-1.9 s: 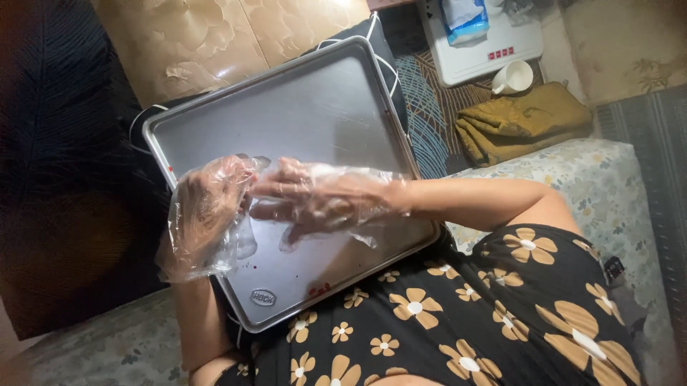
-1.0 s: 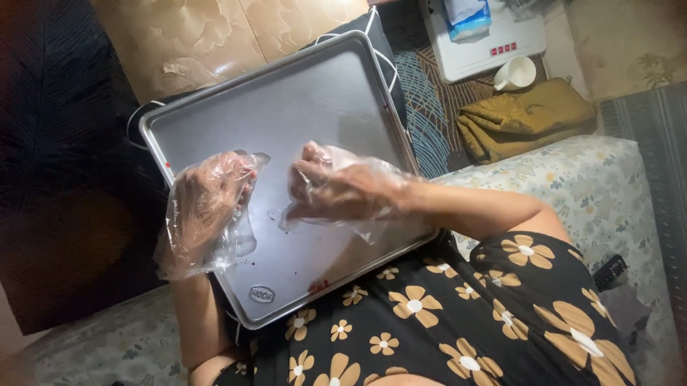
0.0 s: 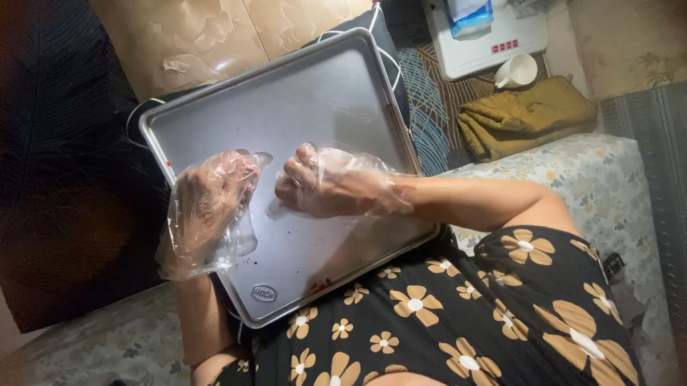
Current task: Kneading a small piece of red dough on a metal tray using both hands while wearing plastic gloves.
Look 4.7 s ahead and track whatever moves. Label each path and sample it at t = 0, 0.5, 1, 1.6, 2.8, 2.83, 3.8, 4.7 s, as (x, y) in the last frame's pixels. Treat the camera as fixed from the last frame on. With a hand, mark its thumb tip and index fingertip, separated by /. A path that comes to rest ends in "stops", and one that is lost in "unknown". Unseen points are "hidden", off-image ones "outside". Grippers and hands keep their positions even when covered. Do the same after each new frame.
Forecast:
small piece of red dough: hidden hidden hidden hidden (297, 188) (299, 187) (293, 178) (281, 183)
left hand: (260, 164)/(243, 185) (255, 163)/(241, 183) (255, 171)/(240, 185) (256, 160)/(248, 180) (260, 162)/(243, 175) (261, 161)/(244, 179) (246, 212)/(249, 166) (294, 207)/(264, 160)
right hand: (284, 205)/(289, 192) (291, 236)/(266, 199) (282, 211)/(289, 202) (287, 203)/(301, 176) (284, 208)/(283, 188) (288, 213)/(279, 194) (318, 128)/(289, 137) (299, 204)/(266, 168)

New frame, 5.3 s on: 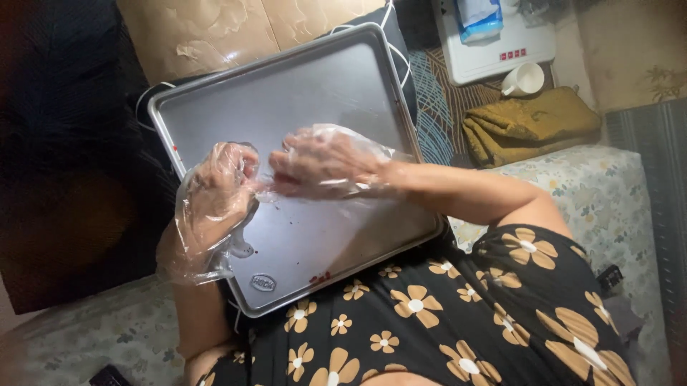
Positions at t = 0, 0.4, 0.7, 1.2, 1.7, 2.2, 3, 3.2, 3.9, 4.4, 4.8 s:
left hand: (255, 182)/(247, 175) (253, 188)/(257, 181) (260, 193)/(257, 183) (272, 195)/(255, 172) (267, 193)/(259, 166) (270, 194)/(258, 169) (263, 185)/(259, 170) (262, 187)/(258, 173) (275, 196)/(264, 164) stops
right hand: (275, 197)/(284, 171) (275, 191)/(276, 158) (284, 212)/(284, 188) (284, 202)/(277, 168) (281, 178)/(272, 173) (290, 200)/(298, 180) (295, 221)/(265, 180) (280, 203)/(256, 183) (296, 205)/(290, 189) (303, 216)/(281, 189) (277, 210)/(291, 194)

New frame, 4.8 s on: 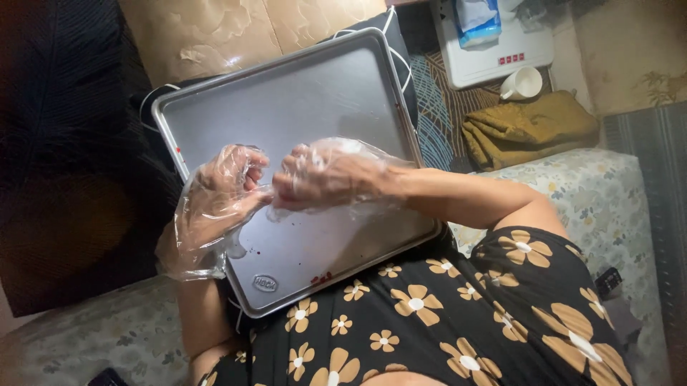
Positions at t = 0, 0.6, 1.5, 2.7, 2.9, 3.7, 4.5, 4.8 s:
small piece of red dough: (308, 177) (319, 175) hidden (296, 194) (297, 191) (298, 183) (319, 171) (319, 163)
left hand: (275, 198)/(265, 165) (280, 200)/(265, 171) (277, 198)/(268, 169) (278, 195)/(266, 170) (280, 195)/(264, 173) (305, 198)/(286, 163) (330, 189)/(310, 166) (318, 174)/(303, 180)
right hand: (277, 211)/(291, 196) (306, 182)/(312, 174) (293, 215)/(282, 191) (287, 190)/(285, 170) (290, 236)/(256, 195) (344, 179)/(311, 166) (327, 184)/(329, 171) (337, 161)/(335, 154)

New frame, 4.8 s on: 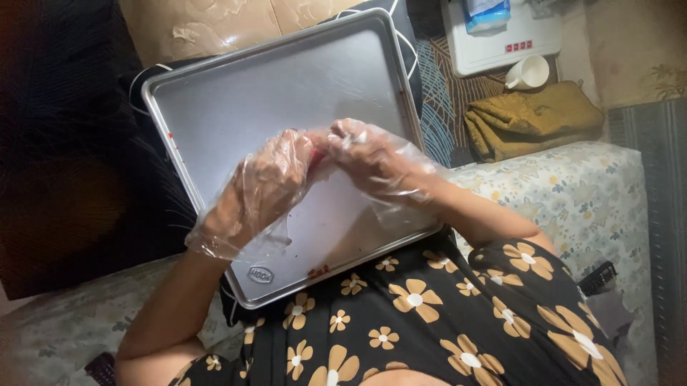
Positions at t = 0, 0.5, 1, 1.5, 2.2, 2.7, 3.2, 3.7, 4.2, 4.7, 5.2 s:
small piece of red dough: (317, 155) (321, 156) (325, 157) (325, 160) (319, 178) (301, 170) (306, 173) (311, 177) (318, 165) (316, 168) (314, 170)
left hand: (315, 167)/(300, 173) (352, 177)/(332, 175) (347, 168)/(335, 161) (329, 161)/(320, 160) (320, 178)/(316, 167) (319, 201)/(332, 166) (347, 180)/(323, 189) (330, 199)/(331, 181) (317, 164)/(322, 171) (334, 194)/(332, 191) (341, 190)/(316, 166)
right hand: (335, 154)/(333, 147) (347, 144)/(339, 148) (358, 137)/(341, 119) (357, 135)/(338, 105) (366, 124)/(353, 106) (370, 134)/(357, 115) (378, 141)/(362, 120) (356, 141)/(331, 107) (359, 156)/(336, 110) (356, 153)/(341, 115) (383, 155)/(376, 133)

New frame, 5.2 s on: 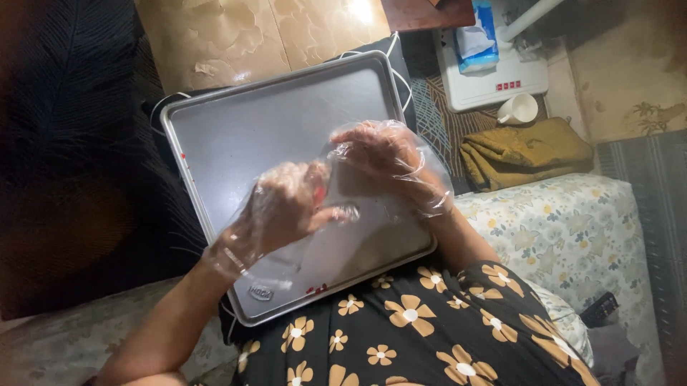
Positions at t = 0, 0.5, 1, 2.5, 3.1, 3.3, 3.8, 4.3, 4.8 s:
small piece of red dough: (318, 193) (319, 179) hidden (327, 185) (323, 185) (322, 185) (320, 185) (311, 178) (302, 171)
left hand: (342, 212)/(320, 189) (325, 187)/(332, 184) (339, 201)/(331, 200) (322, 194)/(338, 177) (337, 214)/(328, 215) (337, 209)/(324, 205) (316, 206)/(337, 191) (333, 192)/(324, 192) (323, 214)/(334, 162)
right hand: (383, 182)/(376, 161) (346, 176)/(340, 149) (349, 164)/(338, 149) (342, 148)/(327, 131) (345, 154)/(331, 136) (343, 156)/(328, 138) (351, 154)/(335, 136) stops

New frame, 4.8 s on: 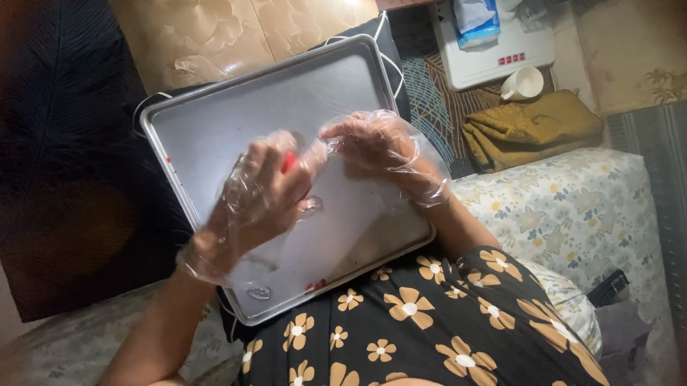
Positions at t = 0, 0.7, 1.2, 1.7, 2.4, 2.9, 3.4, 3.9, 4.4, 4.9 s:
small piece of red dough: (290, 163) (320, 199) hidden hidden (317, 211) (318, 189) (312, 182) (305, 176) (298, 166) (290, 157)
left hand: (316, 206)/(321, 153) (328, 196)/(312, 191) (319, 177)/(311, 185) (329, 191)/(321, 185) (331, 205)/(313, 208) (325, 188)/(325, 174) (321, 193)/(310, 204) (332, 190)/(326, 188) (329, 189)/(316, 200) (315, 167)/(313, 166)

